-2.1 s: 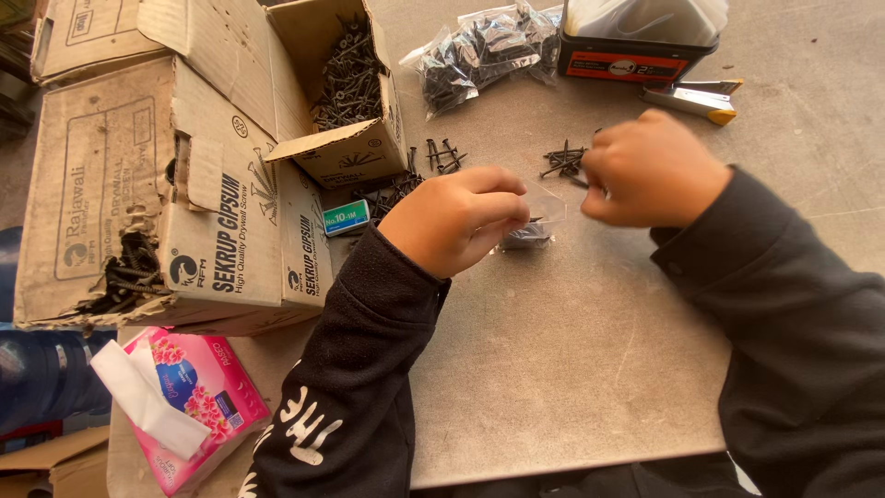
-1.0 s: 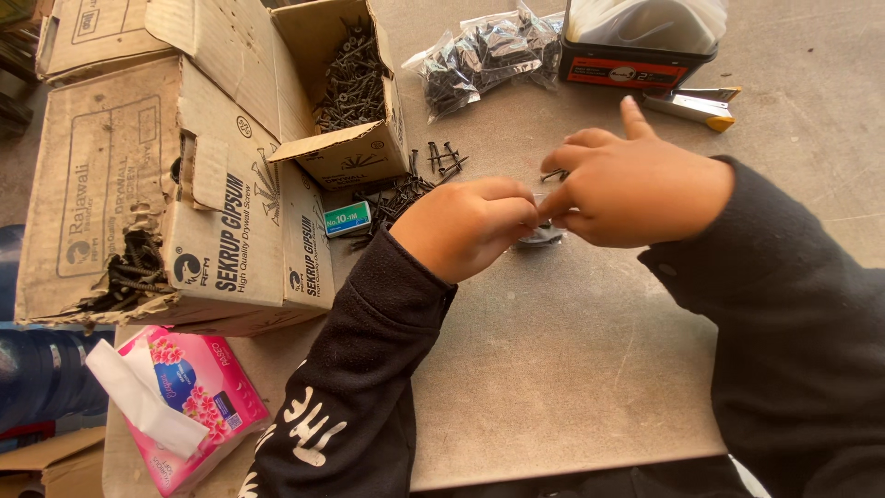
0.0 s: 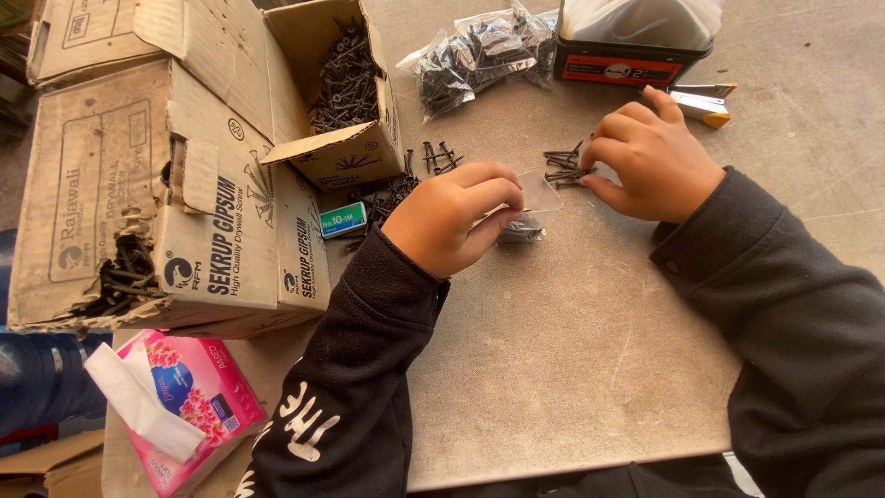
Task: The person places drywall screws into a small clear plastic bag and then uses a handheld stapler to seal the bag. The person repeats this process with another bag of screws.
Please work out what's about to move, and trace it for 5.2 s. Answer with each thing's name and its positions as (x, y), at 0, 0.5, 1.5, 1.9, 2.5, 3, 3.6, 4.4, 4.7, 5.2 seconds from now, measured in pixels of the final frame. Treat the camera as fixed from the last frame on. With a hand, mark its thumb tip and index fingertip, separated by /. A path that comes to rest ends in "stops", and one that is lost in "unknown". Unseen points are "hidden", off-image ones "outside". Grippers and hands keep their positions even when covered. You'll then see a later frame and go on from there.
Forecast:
small clear plastic bag of screws: (526, 216) (521, 226) (524, 237) (526, 234) (531, 233) (539, 235) (538, 223) (536, 231) (533, 232) (537, 238)
black drywall screw: (570, 176) (570, 134) hidden hidden hidden hidden hidden hidden hidden hidden
black drywall screw: hidden hidden hidden hidden hidden hidden (595, 181) (600, 172) (539, 196) hidden
left hand: (514, 209)/(516, 209) (517, 207)/(518, 210) (522, 218)/(522, 219) (525, 218)/(522, 219) (526, 216)/(522, 220) (532, 214)/(527, 218) (528, 212)/(524, 214) (533, 217)/(535, 218) (532, 214)/(533, 215) (537, 222)/(535, 221)
right hand: (587, 180)/(591, 167) (584, 154)/(588, 133) (532, 220)/(524, 217) (546, 216)/(534, 211) (545, 216)/(548, 204) (547, 214)/(550, 209) (604, 181)/(610, 165) (606, 183)/(618, 170) (546, 208)/(553, 202) (554, 218)/(558, 208)

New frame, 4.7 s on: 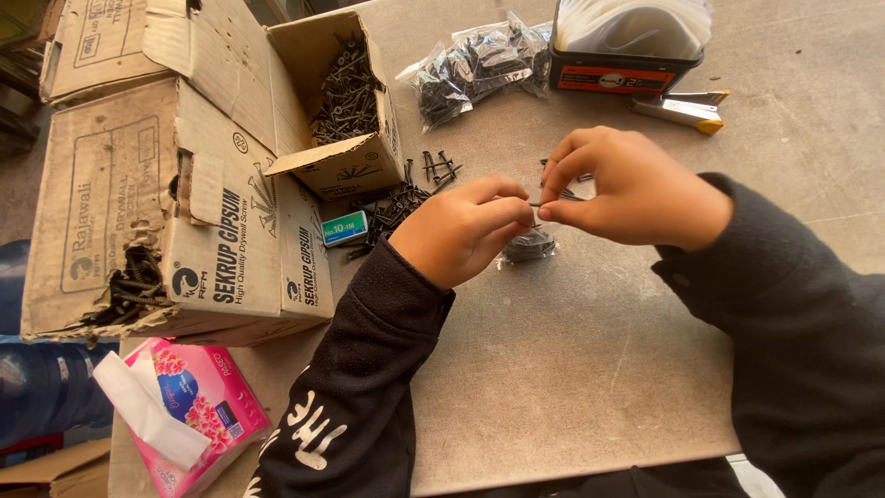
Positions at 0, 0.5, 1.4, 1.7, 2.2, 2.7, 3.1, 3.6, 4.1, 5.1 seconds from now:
small clear plastic bag of screws: (528, 241) (533, 246) (520, 245) (513, 247) (513, 251) (520, 218) (525, 223) (523, 228) (514, 230) (521, 221)
black drywall screw: hidden hidden hidden hidden hidden (594, 181) (578, 201) (538, 202) hidden hidden
left hand: (527, 223)/(528, 224) (533, 230)/(531, 230) (522, 226)/(517, 225) (517, 221)/(512, 223) (515, 219)/(508, 222) (506, 205)/(501, 206) (512, 224)/(502, 229) (514, 224)/(509, 224) (510, 217)/(511, 209) (509, 225)/(504, 225)
right hand: (542, 216)/(548, 211) (550, 226)/(555, 216) (530, 231)/(529, 223) (518, 220)/(515, 218) (519, 230)/(514, 224) (576, 204)/(588, 182) (594, 213)/(601, 205) (565, 220)/(574, 205) (503, 211)/(508, 203) (591, 190)/(588, 181)

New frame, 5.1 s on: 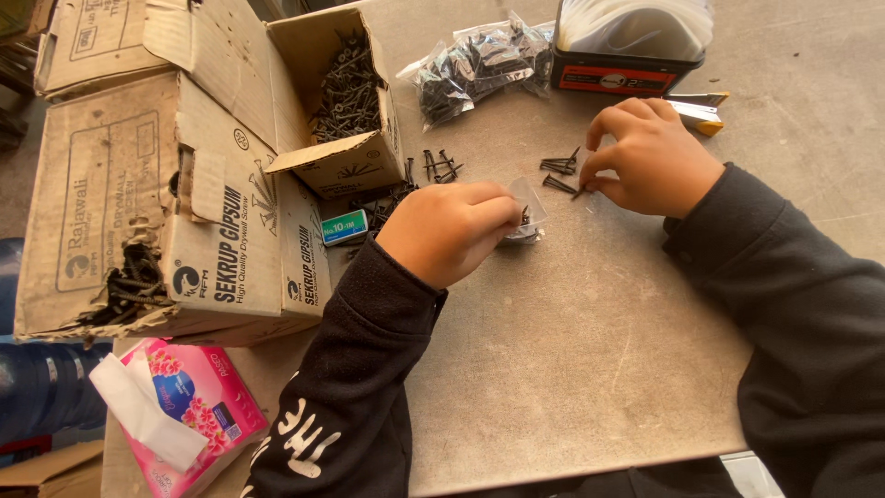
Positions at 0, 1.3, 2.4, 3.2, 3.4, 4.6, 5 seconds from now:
black drywall screw: hidden hidden (589, 146) (527, 177) (530, 198) hidden hidden
left hand: (512, 223)/(507, 222) (514, 219)/(512, 217) (521, 212)/(519, 211) (520, 213)/(523, 212) (523, 215)/(525, 212) (514, 212)/(521, 212) (523, 218)/(528, 213)
right hand: (592, 187)/(588, 178) (520, 214)/(532, 207) (597, 152)/(603, 150) (529, 188)/(544, 180) (536, 213)/(544, 203) (575, 160)/(574, 137) (584, 162)/(578, 156)

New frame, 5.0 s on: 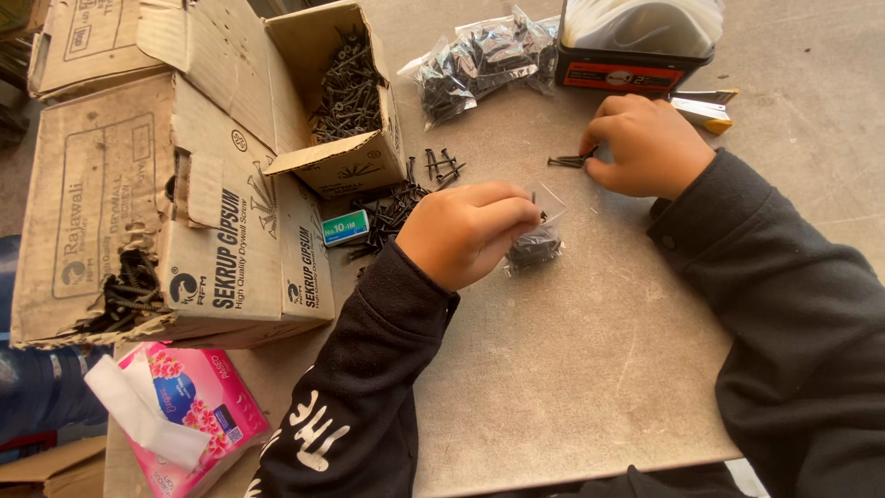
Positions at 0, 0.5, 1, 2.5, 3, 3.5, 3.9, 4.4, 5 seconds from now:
small clear plastic bag of screws: (534, 239) (537, 239) (534, 241) (566, 235) (565, 230) (568, 221) stops
black drywall screw: (571, 158) (588, 164) (543, 203) hidden hidden hidden hidden hidden hidden
black drywall screw: hidden hidden hidden (578, 147) (578, 147) (578, 147) (568, 149) (578, 165) (579, 178)
left hand: (529, 222)/(535, 218) (526, 222)/(533, 222) (529, 220)/(535, 218) (549, 238)/(546, 197) (558, 232)/(561, 216) (554, 233)/(557, 183) (556, 235)/(567, 219) (550, 227)/(564, 214) (545, 225)/(559, 212)
right hand: (592, 163)/(585, 157) (598, 163)/(601, 165) (552, 209)/(549, 204) (581, 228)/(567, 229) (556, 224)/(559, 221) (570, 179)/(561, 138) (568, 153)/(575, 148) (581, 173)/(596, 155) (591, 191)/(592, 179)

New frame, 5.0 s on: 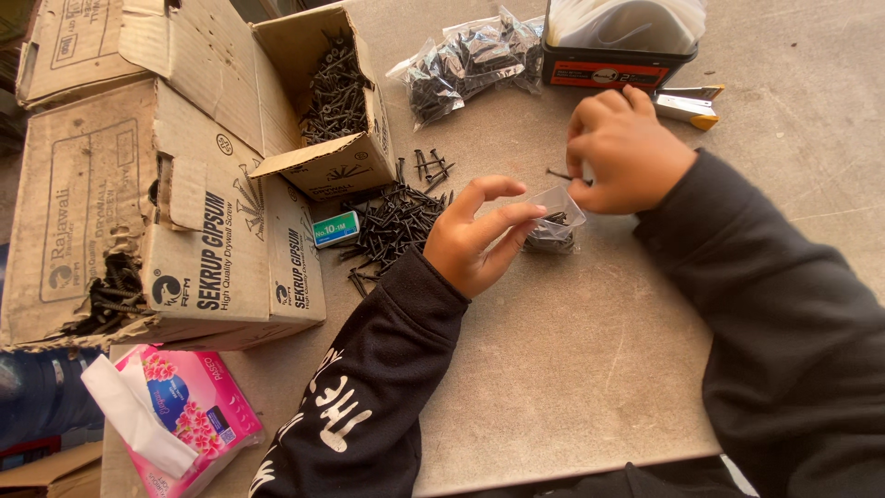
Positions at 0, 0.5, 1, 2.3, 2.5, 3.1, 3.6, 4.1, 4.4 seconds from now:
small clear plastic bag of screws: (553, 223) (542, 229) (551, 228) (536, 230) (535, 236) (546, 229) (543, 217) (540, 225) (539, 230)
black drywall screw: (559, 174) (538, 204) (550, 213) hidden hidden hidden hidden hidden hidden
left hand: (527, 222)/(540, 209) (534, 219)/(543, 210) (541, 219)/(535, 225) (546, 253)/(499, 146) (558, 256)/(489, 144) (573, 271)/(510, 150) (567, 268)/(519, 154) (559, 270)/(526, 165) (566, 261)/(539, 171)
right hand: (576, 188)/(578, 176) (554, 221)/(562, 218) (557, 223)/(554, 217) (561, 269)/(507, 212) (561, 224)/(516, 225) (570, 225)/(554, 197) (552, 230)/(545, 151) (556, 161)/(550, 168) (549, 178)/(545, 183)

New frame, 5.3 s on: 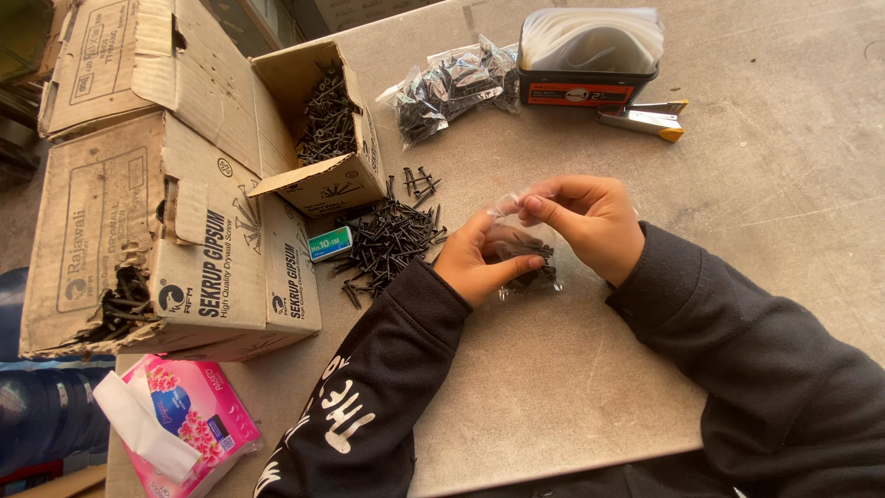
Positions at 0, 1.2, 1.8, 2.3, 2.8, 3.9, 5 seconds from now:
small clear plastic bag of screws: (524, 249) (521, 255) (509, 245) (527, 231) (537, 246) (516, 240) (515, 239)
left hand: (542, 265)/(528, 204) (517, 239)/(516, 217) (504, 217)/(496, 208) (518, 223)/(489, 182) (537, 242)/(493, 192) (519, 223)/(500, 188) (504, 220)/(497, 205)
right hand: (527, 199)/(521, 198) (533, 203)/(529, 207) (533, 195)/(528, 198) (543, 188)/(538, 187) (555, 206)/(560, 161) (526, 213)/(530, 193) (529, 219)/(535, 200)

